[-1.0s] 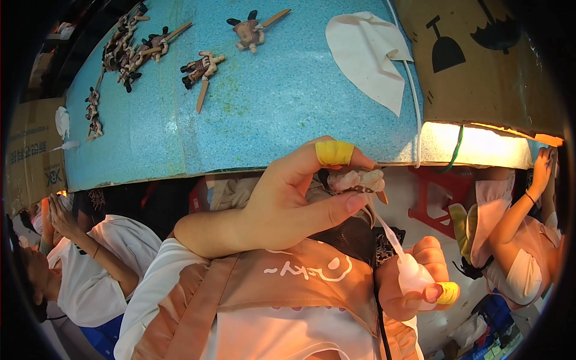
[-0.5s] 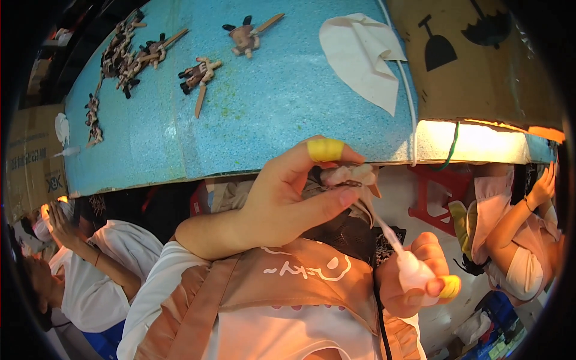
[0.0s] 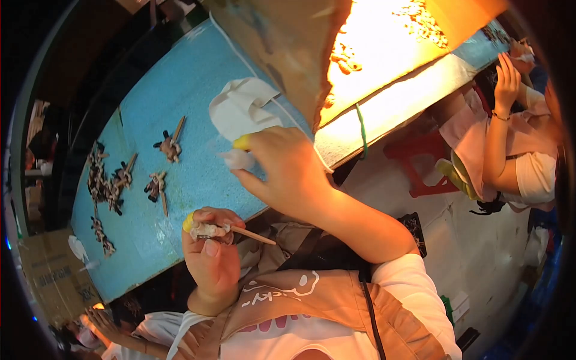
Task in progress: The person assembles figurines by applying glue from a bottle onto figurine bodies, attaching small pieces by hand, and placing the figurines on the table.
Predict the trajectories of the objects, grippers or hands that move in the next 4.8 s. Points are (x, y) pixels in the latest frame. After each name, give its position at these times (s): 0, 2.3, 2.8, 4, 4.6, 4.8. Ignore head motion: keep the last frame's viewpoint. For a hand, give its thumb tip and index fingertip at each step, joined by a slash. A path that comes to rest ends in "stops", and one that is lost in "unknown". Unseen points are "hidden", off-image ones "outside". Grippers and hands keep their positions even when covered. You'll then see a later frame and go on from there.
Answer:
white glue bottle with long nozzle: (239, 159) (235, 147) stops
brown figurine with sword: (212, 232) (292, 235) (291, 240) (297, 231) (297, 236) (296, 236)
left hand: (212, 247)/(208, 211) (286, 254)/(290, 224) (284, 251)/(286, 231) (291, 267)/(292, 204) (294, 281)/(287, 208) (293, 283)/(283, 206)
right hand: (244, 172)/(243, 151) (301, 239)/(301, 239) (305, 236)/(303, 223) (300, 267)/(298, 201) (305, 273)/(304, 206) (304, 274)/(303, 204)

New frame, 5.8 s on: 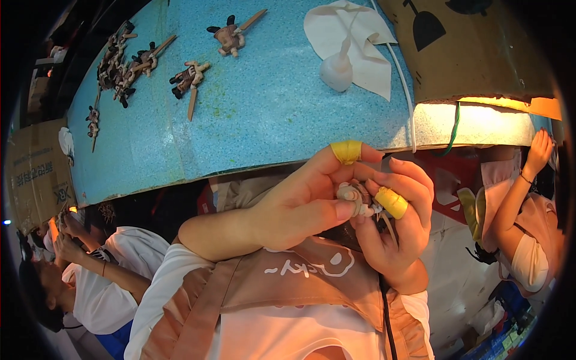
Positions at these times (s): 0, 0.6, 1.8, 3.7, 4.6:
white glue bottle with long nozzle: (337, 71) (337, 71) (337, 71) (337, 71) (423, 279)
brown figurine with sword: (229, 38) (229, 38) (229, 38) (237, 41) (364, 166)
left hand: (353, 207)/(374, 150) (349, 202)/(374, 157) (352, 189)/(376, 161) (234, 58)/(251, 34) (358, 192)/(370, 155)
right hand: (360, 207)/(373, 186) (360, 207)/(371, 184) (363, 199)/(376, 184) (318, 117)/(318, 75) (409, 302)/(434, 283)

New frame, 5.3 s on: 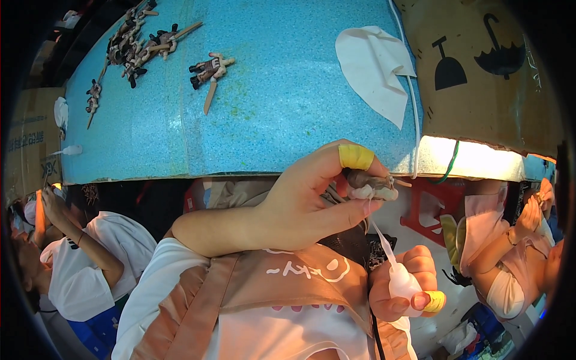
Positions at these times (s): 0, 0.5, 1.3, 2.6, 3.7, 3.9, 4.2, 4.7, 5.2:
white glue bottle with long nozzle: (405, 286) (405, 289) (411, 285) (419, 284) (417, 281) (418, 281) (423, 276) (354, 97) (363, 99)
brown figurine with sword: (372, 186) (370, 187) hidden (372, 187) (370, 187) (370, 185) (363, 183) (288, 146) (313, 151)
right hand: (398, 308)/(410, 296) (397, 314)/(411, 298) (404, 306)/(415, 294) (414, 303)/(429, 289) (409, 303)/(425, 286) (413, 300)/(425, 286) (418, 291)/(435, 271) (344, 110)/(361, 89) (476, 97)/(479, 98)

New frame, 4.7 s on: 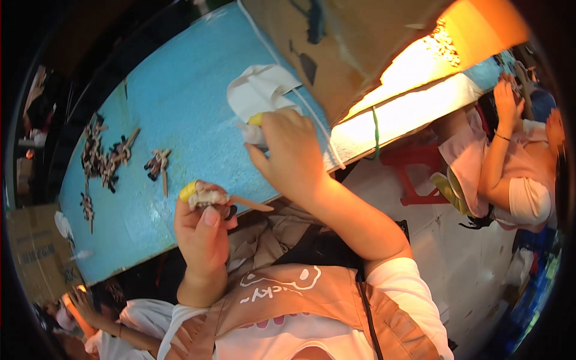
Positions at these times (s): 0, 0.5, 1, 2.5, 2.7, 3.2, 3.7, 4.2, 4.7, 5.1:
brown figurine with sword: (211, 199) (224, 195) (276, 202) (294, 223) (298, 223) (289, 214) (301, 211) (298, 220) stops
left hand: (211, 209)/(206, 183) (224, 213)/(226, 180) (281, 222)/(279, 186) (290, 239)/(298, 208) (287, 236)/(295, 209) (283, 223)/(290, 197) (298, 250)/(294, 184) (302, 269)/(291, 198) stops
right hand: (258, 147)/(259, 124) (385, 55)/(389, 53) (387, 126)/(400, 114) (313, 225)/(315, 214) (312, 225)/(313, 212) (311, 222)/(315, 204) (300, 246)/(304, 184) (300, 258)/(302, 194) (302, 258)/(308, 193) (305, 257)/(309, 191)

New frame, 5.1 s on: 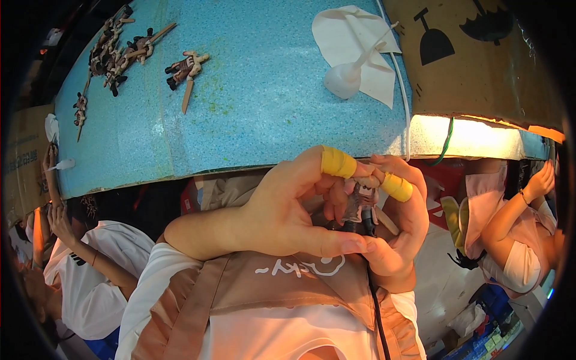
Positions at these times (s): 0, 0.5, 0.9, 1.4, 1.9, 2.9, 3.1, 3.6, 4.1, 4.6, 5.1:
white glue bottle with long nozzle: (343, 80) (343, 80) (343, 80) (343, 80) (343, 80) (343, 80) (352, 79) (362, 91) (438, 224) (412, 282) (404, 274)
brown figurine with sword: (362, 200) (364, 189) (369, 188) (345, 192) hidden hidden hidden hidden hidden hidden hidden
brown figurine with sword: hidden hidden hidden hidden hidden (147, 5) (147, 5) (196, 17) (338, 121) (365, 167) (360, 173)
left hand: (344, 257)/(364, 173) (354, 241)/(368, 155) (355, 218)/(367, 135) (347, 204)/(363, 144) unknown
right hand: (350, 247)/(378, 173) (356, 238)/(378, 158) (359, 202)/(379, 166) (355, 200)/(361, 181) (337, 183)/(354, 148) (319, 112)/(320, 73) (319, 112)/(323, 80) (340, 112)/(335, 83) (440, 238)/(442, 193) (402, 306)/(424, 284) (400, 303)/(412, 282)

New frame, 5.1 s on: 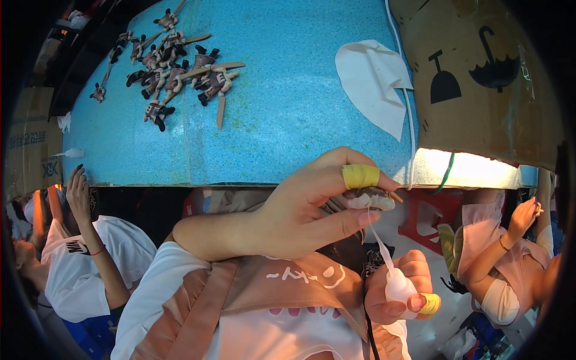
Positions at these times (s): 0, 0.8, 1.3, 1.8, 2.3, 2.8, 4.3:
white glue bottle with long nozzle: (400, 290) (406, 291) (406, 287) (412, 286) (412, 286) (412, 283) (335, 120)
brown figurine with sword: (370, 200) (373, 197) (371, 201) (366, 200) (365, 194) (369, 192) (324, 163)
left hand: (364, 219)/(391, 187) (366, 218)/(391, 188) (363, 219)/(387, 190) (361, 217)/(385, 187) (362, 214)/(383, 182) (366, 214)/(384, 179) (313, 179)/(321, 148)
right hand: (395, 315)/(407, 297) (403, 316)/(410, 301) (408, 308)/(417, 294) (410, 306)/(420, 292) (410, 305)/(420, 291) (414, 300)/(417, 287) (467, 97)/(467, 104)

